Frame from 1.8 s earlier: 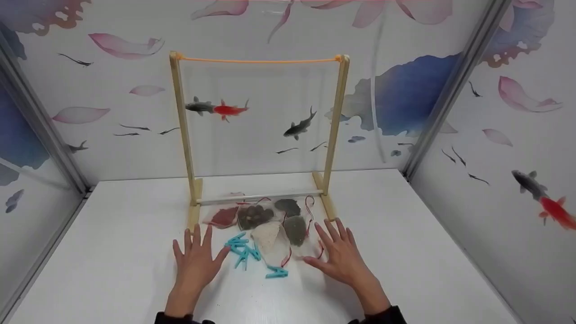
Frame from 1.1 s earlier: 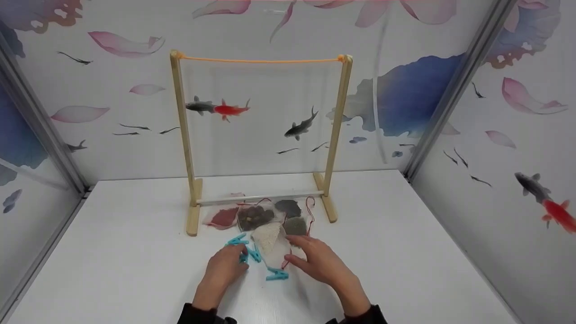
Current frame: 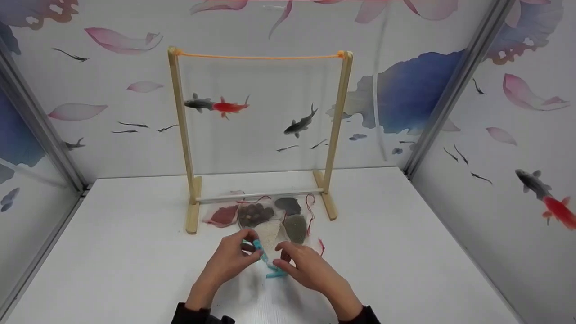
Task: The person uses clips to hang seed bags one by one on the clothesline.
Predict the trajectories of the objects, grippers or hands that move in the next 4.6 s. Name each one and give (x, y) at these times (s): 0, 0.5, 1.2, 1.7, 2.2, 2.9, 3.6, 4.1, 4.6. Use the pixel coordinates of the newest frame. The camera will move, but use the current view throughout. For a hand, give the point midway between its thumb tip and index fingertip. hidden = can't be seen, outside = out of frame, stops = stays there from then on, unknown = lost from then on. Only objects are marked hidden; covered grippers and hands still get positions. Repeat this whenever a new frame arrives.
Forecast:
mesh bag of white seeds: (269, 236) (269, 236) (269, 236) (269, 236) (271, 232) (271, 226) (229, 191) (207, 121) (203, 98)
turquoise clip: (258, 247) (272, 241) (280, 236) (297, 226) (300, 223) (298, 215) (277, 127) (247, 67) (232, 54)
left hand: (266, 247) (273, 238) (277, 236) (284, 258) (288, 244) (267, 213) (248, 181) (225, 115) (215, 86)
right hand: (279, 256) (284, 245) (293, 244) (309, 234) (312, 232) (310, 223) (294, 134) (263, 78) (248, 63)

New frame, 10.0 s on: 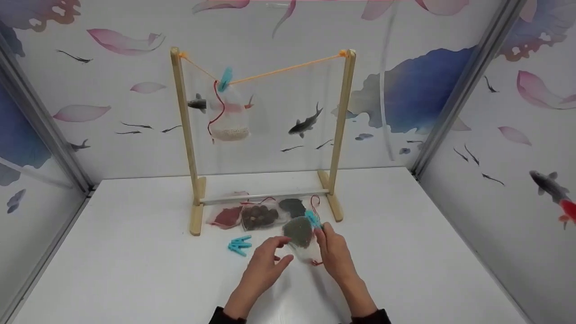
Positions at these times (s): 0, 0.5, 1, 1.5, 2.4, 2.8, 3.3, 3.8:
mesh bag of green seeds: (299, 234) (297, 232) (304, 240) (293, 228) (250, 133) (246, 115) (251, 109) (249, 116)
turquoise clip: (312, 220) (310, 223) (311, 220) (307, 197) (266, 78) (259, 76) (256, 82) (255, 88)
left hand: (297, 247) (312, 249) (308, 229) (299, 208) (253, 110) (247, 93) (252, 86) (250, 94)
right hand: (319, 233) (320, 236) (319, 232) (317, 210) (281, 87) (273, 81) (271, 85) (268, 90)

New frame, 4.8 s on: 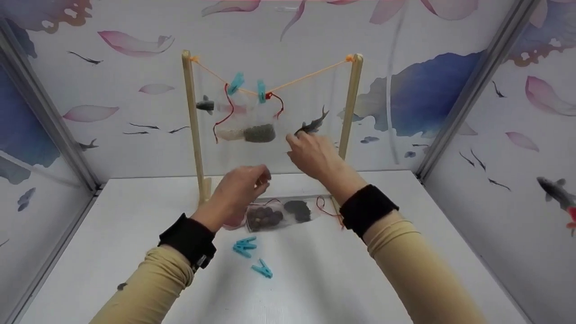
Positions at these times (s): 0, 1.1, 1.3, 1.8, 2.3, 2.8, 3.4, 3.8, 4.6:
turquoise clip: (263, 269) (267, 271) (268, 264) (279, 257) (278, 249) (281, 246) (283, 248) (294, 241) (304, 233)
left hand: (273, 183) (274, 271) (277, 266) (284, 253) (281, 244) (283, 241) (285, 242) (276, 241) (278, 229)
right hand: (295, 149) (286, 281) (284, 282) (283, 271) (287, 262) (290, 255) (294, 257) (306, 250) (314, 244)

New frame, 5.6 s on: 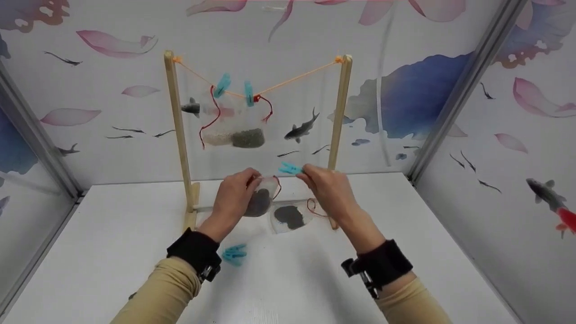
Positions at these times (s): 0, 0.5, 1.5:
mesh bag of large brown seeds: (260, 198) (273, 151) (275, 122)
turquoise clip: (290, 168) (284, 101) (278, 92)
left hand: (266, 180) (277, 130) (276, 98)
right hand: (306, 179) (299, 108) (294, 94)

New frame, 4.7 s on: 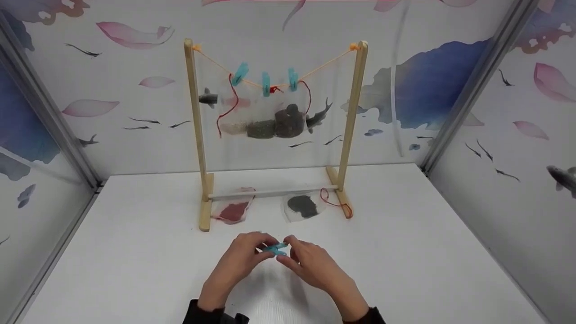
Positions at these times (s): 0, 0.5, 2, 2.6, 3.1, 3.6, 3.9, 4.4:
mesh bag of red seeds: (234, 212) (234, 212) (234, 212) (239, 219) (232, 218) (236, 190) (272, 172) (311, 136)
turquoise clip: (276, 249) (274, 253) (290, 233) (292, 232) (295, 230) (317, 183) (330, 125) (328, 70)
turquoise clip: (254, 236) (254, 236) (254, 236) (254, 236) (250, 238) (241, 236) stops
left hand: (281, 251) (282, 255) (256, 229) (246, 225) (246, 220) (238, 175) (280, 152) (312, 107)
right hand: (285, 254) (286, 261) (305, 239) (306, 239) (309, 238) (330, 192) (345, 134) (341, 76)

